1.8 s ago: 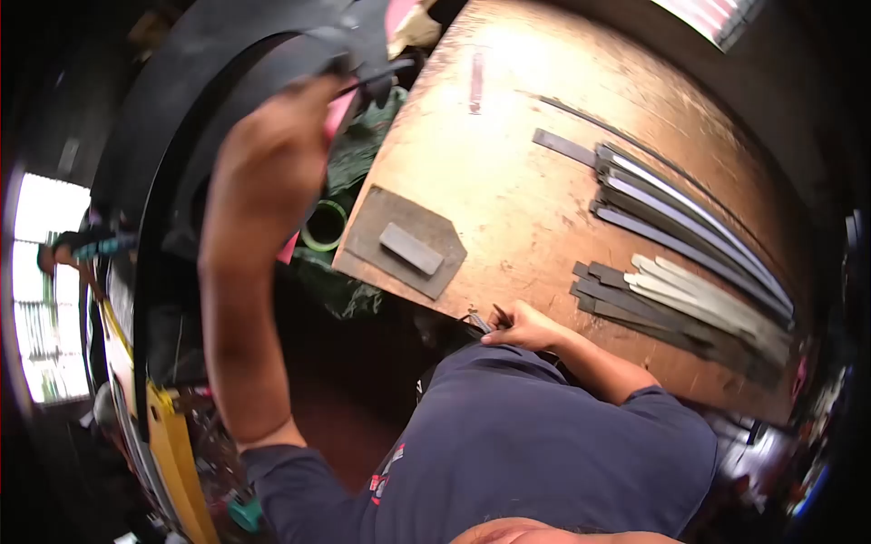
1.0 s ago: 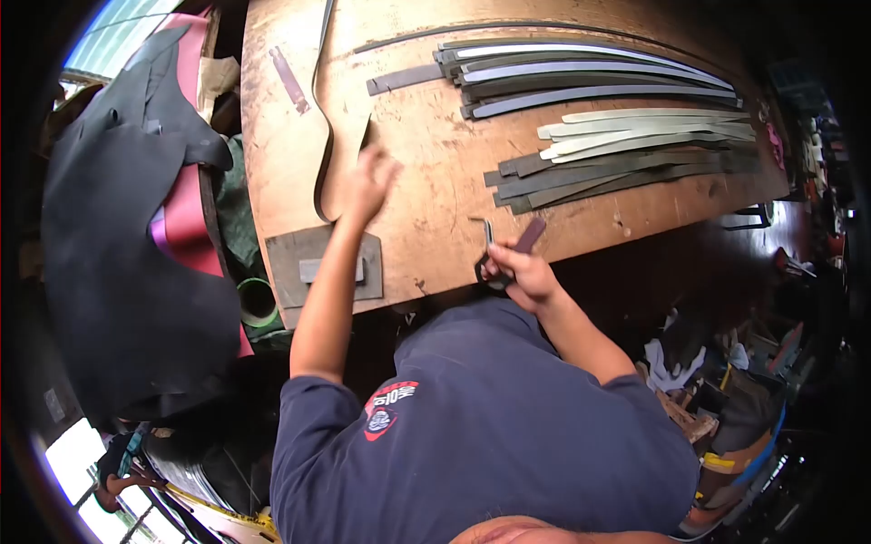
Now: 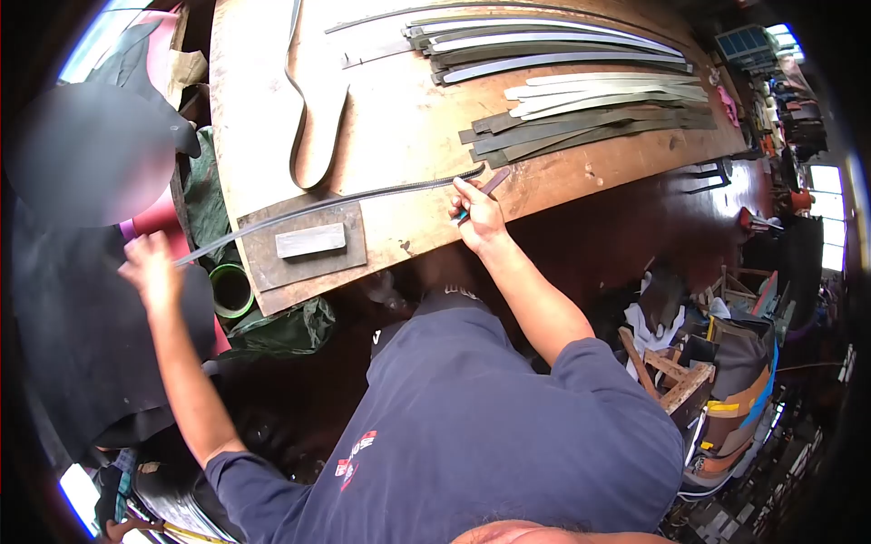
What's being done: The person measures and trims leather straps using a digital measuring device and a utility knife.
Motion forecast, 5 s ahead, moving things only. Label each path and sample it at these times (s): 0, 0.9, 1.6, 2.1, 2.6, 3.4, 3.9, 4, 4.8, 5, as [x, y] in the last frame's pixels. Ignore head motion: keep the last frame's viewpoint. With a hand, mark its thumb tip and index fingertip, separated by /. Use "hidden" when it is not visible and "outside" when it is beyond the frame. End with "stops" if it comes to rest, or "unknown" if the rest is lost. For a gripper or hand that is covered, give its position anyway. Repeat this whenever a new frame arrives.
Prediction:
utility knife with maroon handle and teal tape: [486, 190] [481, 159] [473, 169] [472, 171] [457, 188] [446, 203] stops
long narrow black stitched strap: [320, 205] [379, 182] [379, 179] [377, 183] [373, 194] stops
left hand: [176, 265]/[158, 235] [438, 182]/[443, 178] [437, 176]/[440, 177] [437, 180]/[440, 179] [427, 183]/[426, 180] [424, 193]/[425, 180] stops
right hand: [458, 180]/[466, 186] [497, 153]/[473, 142] [496, 168]/[465, 164] [497, 169]/[466, 166] [444, 181]/[447, 181] [436, 196]/[438, 185] stops

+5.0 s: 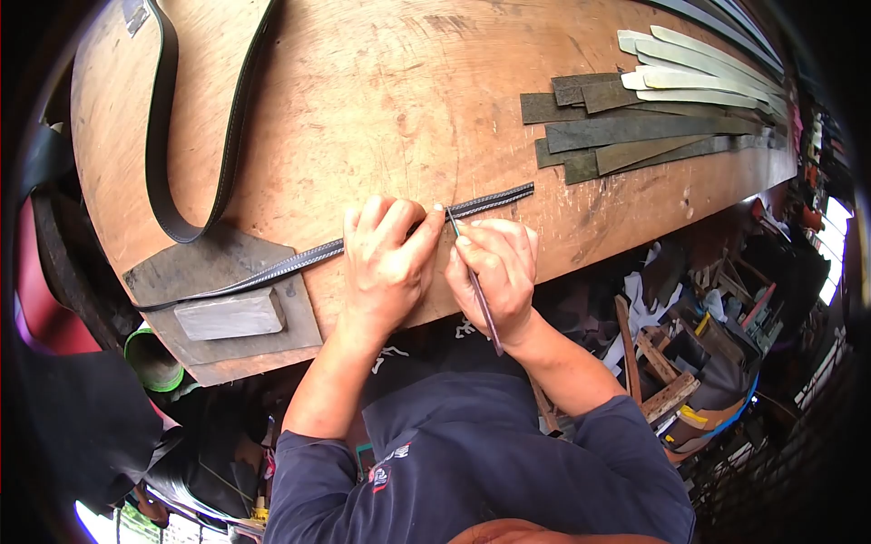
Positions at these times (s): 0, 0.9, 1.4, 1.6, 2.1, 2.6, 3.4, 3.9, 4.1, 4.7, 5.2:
utility knife with maroon handle and teal tape: [474, 280] [476, 284] [557, 331] [520, 247] [611, 229] [558, 225] [581, 277] [541, 296] [542, 295] [537, 296] [533, 223]
long narrow black stitched strap: [316, 254] [297, 265] [286, 271] [286, 271] [333, 256] [341, 251] [352, 246] [358, 246] [359, 246] [357, 246] [336, 253]
short black stitched strap piece: hidden [500, 217] [500, 217] [495, 221] [555, 219] [501, 226] [487, 227] [499, 225] stops
left hand: [433, 236]/[439, 212] [434, 235]/[440, 215] [430, 231]/[436, 210] [428, 237]/[433, 215] [497, 241]/[495, 224] [480, 245]/[489, 232] [468, 249]/[482, 235] [481, 257]/[500, 228] stops
right hand: [454, 252]/[461, 240] [455, 247]/[464, 246] [530, 270]/[537, 261] [538, 226]/[528, 204] [585, 223]/[584, 215] [537, 232]/[553, 217] [561, 256]/[570, 247] [529, 285]/[542, 264] [530, 282]/[543, 263] [524, 283]/[537, 264] [520, 221]/[540, 206]

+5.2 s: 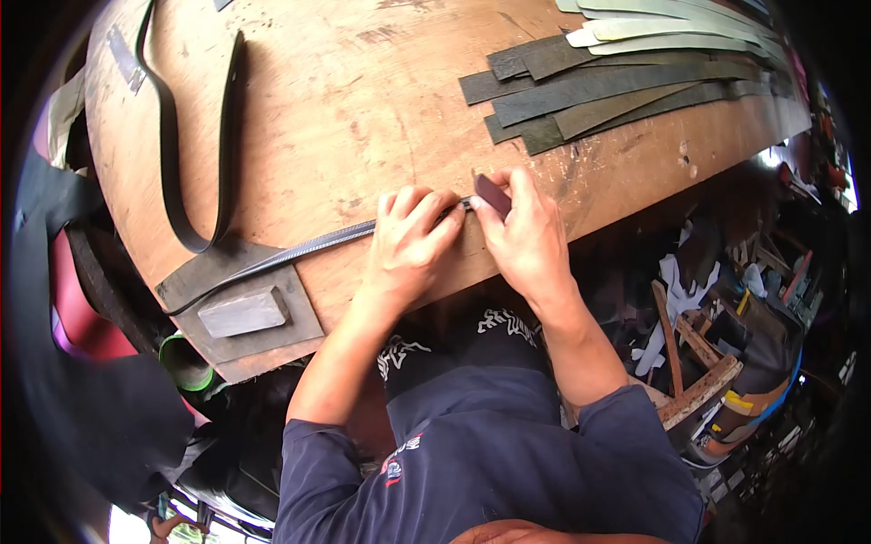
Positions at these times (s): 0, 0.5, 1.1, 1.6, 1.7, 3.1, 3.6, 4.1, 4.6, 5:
utility knife with maroon handle and teal tape: [494, 199] [494, 194] [442, 323] [404, 302] [403, 301] [403, 294] [401, 292] [399, 290] [402, 294] [490, 313]
long narrow black stitched strap: [310, 246] [257, 271] [171, 324] hidden hidden [239, 277] [267, 264] stops
short black stitched strap piece: [460, 204] [436, 213] [443, 213] [452, 209] [452, 208] hidden hidden hidden hidden hidden
left hand: [450, 237]/[460, 208] [394, 231]/[403, 226] [400, 213]/[399, 211] [409, 212]/[409, 208] [408, 212]/[410, 209] [317, 255]/[326, 244] [370, 250]/[372, 230] [371, 249]/[375, 230] [371, 248]/[375, 233] [373, 240]/[374, 231]
right hand: [481, 198]/[499, 181] [477, 199]/[496, 186] [425, 311]/[423, 295] [396, 291]/[394, 271] [394, 286]/[392, 266] [394, 281]/[393, 260] [396, 279]/[392, 261] [394, 274]/[390, 256] [396, 273]/[394, 262] [458, 263]/[451, 241]

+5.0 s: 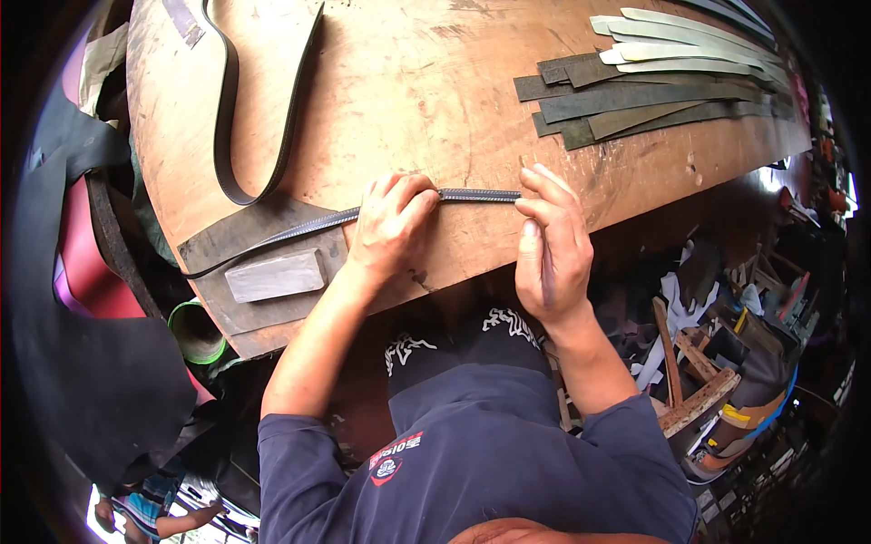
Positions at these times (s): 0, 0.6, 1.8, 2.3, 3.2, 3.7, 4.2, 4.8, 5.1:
utility knife with maroon handle and teal tape: [547, 265] [512, 253] [552, 282] [580, 180] [623, 188] [628, 183] [681, 227] [649, 239] [645, 239]
long narrow black stitched strap: [320, 223] [312, 225] [307, 232] [375, 233] [513, 200] [500, 210] [532, 199] [542, 194] [539, 194]
short black stitched strap piece: hidden [485, 191] [485, 191] [553, 164] [591, 168] stops
left hand: [429, 208]/[434, 198] [429, 211]/[433, 202] [418, 215]/[425, 204] [528, 245]/[537, 226] [603, 210]/[610, 196] [596, 214]/[610, 202] [598, 213]/[611, 200] [602, 216]/[611, 198] [606, 215]/[614, 197]
right hand: [520, 222]/[518, 200] [497, 245]/[498, 220] [527, 241]/[525, 217] [580, 176]/[581, 164] [620, 192]/[626, 187] [621, 192]/[623, 188] [675, 224]/[675, 208] [642, 239]/[646, 219] [638, 240]/[642, 220]

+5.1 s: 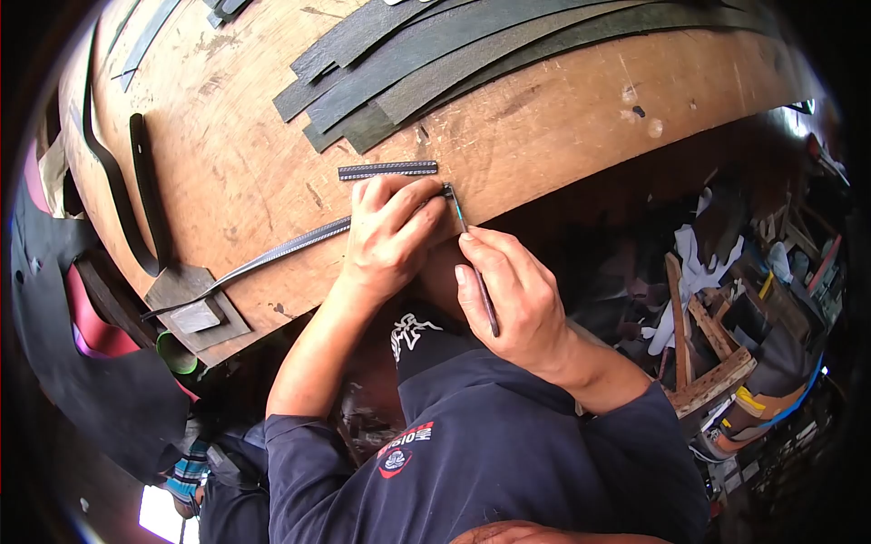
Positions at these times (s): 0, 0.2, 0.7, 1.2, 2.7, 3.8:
utility knife with maroon handle and teal tape: [475, 268] [479, 267] [471, 182] [473, 175] [371, 302] [364, 301]
long narrow black stitched strap: [293, 245] [288, 248] [273, 260] [225, 290] [141, 339] [245, 267]
short black stitched strap piece: [442, 190] [441, 191] [436, 197] [410, 204] [424, 203] hidden
left hand: [439, 225]/[439, 201] [434, 227]/[438, 201] [425, 224]/[432, 200] [372, 217]/[384, 214] [381, 212]/[383, 206] [336, 248]/[338, 237]
right hand: [464, 270]/[468, 239] [472, 269]/[475, 237] [455, 189]/[476, 173] [453, 192]/[472, 175] [367, 288]/[360, 272] [360, 290]/[354, 274]

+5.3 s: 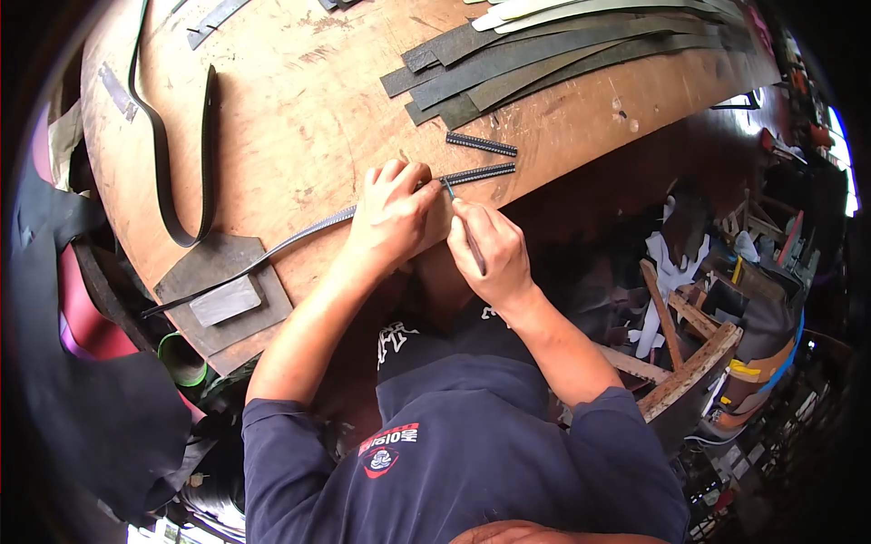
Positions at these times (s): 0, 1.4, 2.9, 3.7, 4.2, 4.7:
utility knife with maroon handle and teal tape: [467, 231] [395, 263] [530, 260] [587, 106] [587, 106] hidden
long narrow black stitched strap: [316, 227] [158, 309] [240, 250] [240, 250] [240, 250] [231, 239]
short black stitched strap piece: hidden hidden [333, 252] [396, 250] [437, 250] [328, 388]
short black stitched strap piece: [480, 173] [480, 173] [480, 173] [510, 154] [444, 176] hidden
left hand: [424, 201]/[437, 186] [413, 181]/[421, 179] [335, 230]/[325, 225] [492, 152]/[481, 138] [382, 212]/[408, 200] [322, 376]/[328, 377]
right hand: [461, 222]/[461, 206] [380, 254]/[379, 238] [527, 261]/[520, 250] [533, 184]/[525, 161] [483, 196]/[475, 189] [318, 223]/[313, 208]

